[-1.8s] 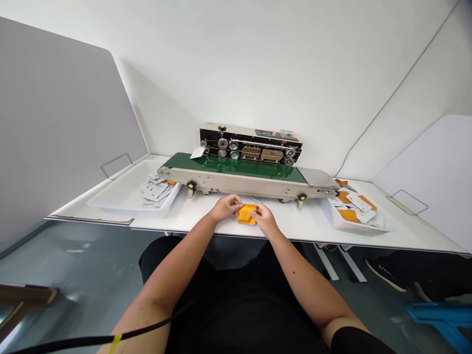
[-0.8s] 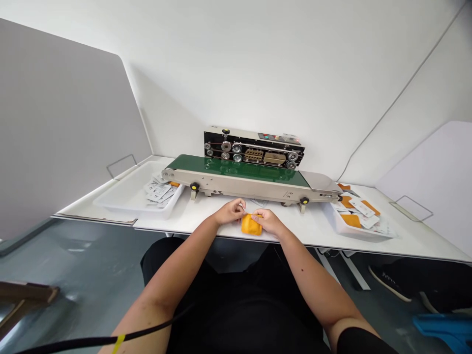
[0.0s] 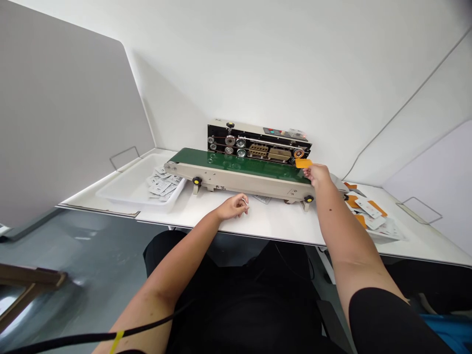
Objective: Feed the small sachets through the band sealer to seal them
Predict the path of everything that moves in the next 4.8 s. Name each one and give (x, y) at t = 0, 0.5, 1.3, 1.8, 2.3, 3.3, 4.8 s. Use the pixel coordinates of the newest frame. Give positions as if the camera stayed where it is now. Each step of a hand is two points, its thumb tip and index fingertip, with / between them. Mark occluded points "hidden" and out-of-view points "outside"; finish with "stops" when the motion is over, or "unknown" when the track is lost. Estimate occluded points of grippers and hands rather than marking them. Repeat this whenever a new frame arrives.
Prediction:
orange sachet: (303, 163) (279, 161) (297, 162) (277, 158) (161, 166) stops
white sachet: (262, 200) (262, 200) (262, 200) (262, 200) (259, 205) (253, 213) (297, 163)
right hand: (305, 166)/(308, 165) (282, 161)/(285, 160) (300, 163)/(301, 162) (283, 160)/(287, 157) (255, 209)/(255, 202) (250, 208)/(248, 208) (298, 163)/(305, 163)

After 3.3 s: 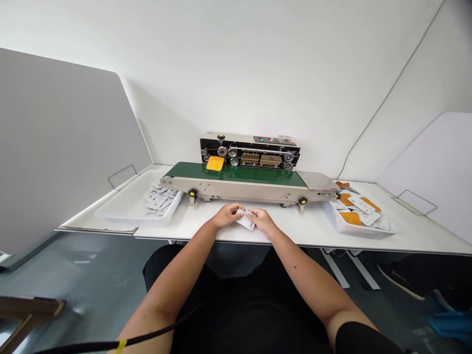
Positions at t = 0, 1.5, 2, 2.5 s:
white sachet: (246, 219) (277, 169) (248, 166) (248, 166)
right hand: (245, 214)/(244, 215) (289, 166)/(295, 166) (277, 166)/(281, 165) (353, 202)/(361, 192)

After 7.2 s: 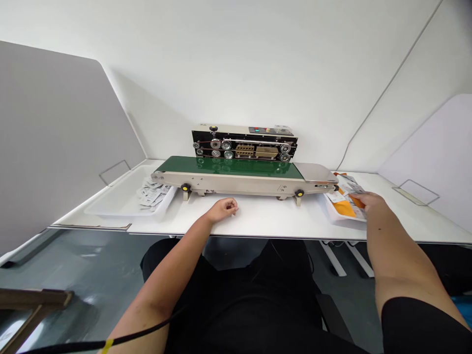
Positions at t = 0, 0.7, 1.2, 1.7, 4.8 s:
orange sachet: hidden hidden (382, 192) (299, 212) (256, 211)
bunch of white sachets: hidden hidden (373, 191) (285, 201) (243, 204)
left hand: (240, 209)/(235, 209) (240, 208)/(235, 209) (239, 208)/(235, 208) (240, 209)/(236, 210) (166, 163)/(150, 161)

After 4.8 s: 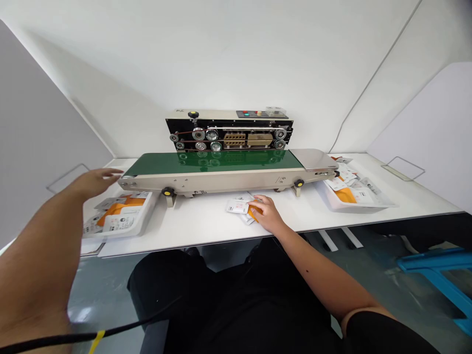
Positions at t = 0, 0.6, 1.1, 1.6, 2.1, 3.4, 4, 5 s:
orange sachet: (254, 210) (246, 211) (270, 199) (241, 216) (241, 220) (262, 146) (282, 143) (106, 202)
bunch of white sachets: (240, 207) (246, 217) stops
left hand: (133, 167)/(111, 166) (232, 225)/(237, 216) (241, 226)/(242, 204) (237, 226)/(241, 216) (235, 224)/(230, 221) (233, 219)/(232, 209) stops
right hand: (253, 210)/(248, 205) (245, 222)/(242, 204) (277, 199)/(274, 193) (246, 226)/(242, 220) (245, 229)/(239, 221) (264, 150)/(266, 147) (285, 144)/(290, 140) unknown

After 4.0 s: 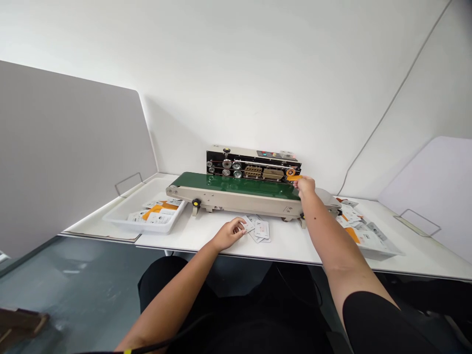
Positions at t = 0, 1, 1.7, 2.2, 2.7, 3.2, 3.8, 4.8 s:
orange sachet: (294, 178) (168, 197) stops
white sachet: (261, 229) (261, 229) (261, 229) (262, 225) (270, 220) (253, 231) (304, 173) (266, 180)

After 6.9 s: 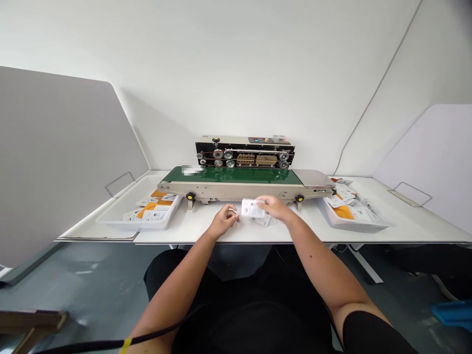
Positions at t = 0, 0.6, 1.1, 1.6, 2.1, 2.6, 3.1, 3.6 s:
white sachet: (252, 207) (284, 165) (238, 165) stops
white sachet: hidden (262, 219) (262, 219) (261, 217) (251, 219) (253, 227) (308, 152) (268, 165)
right hand: (257, 202)/(256, 200) (285, 169)/(285, 166) (273, 167)/(274, 162) (257, 219)/(258, 212) (253, 218)/(250, 214) (255, 223)/(252, 221) (307, 157)/(307, 156) (270, 166)/(273, 163)

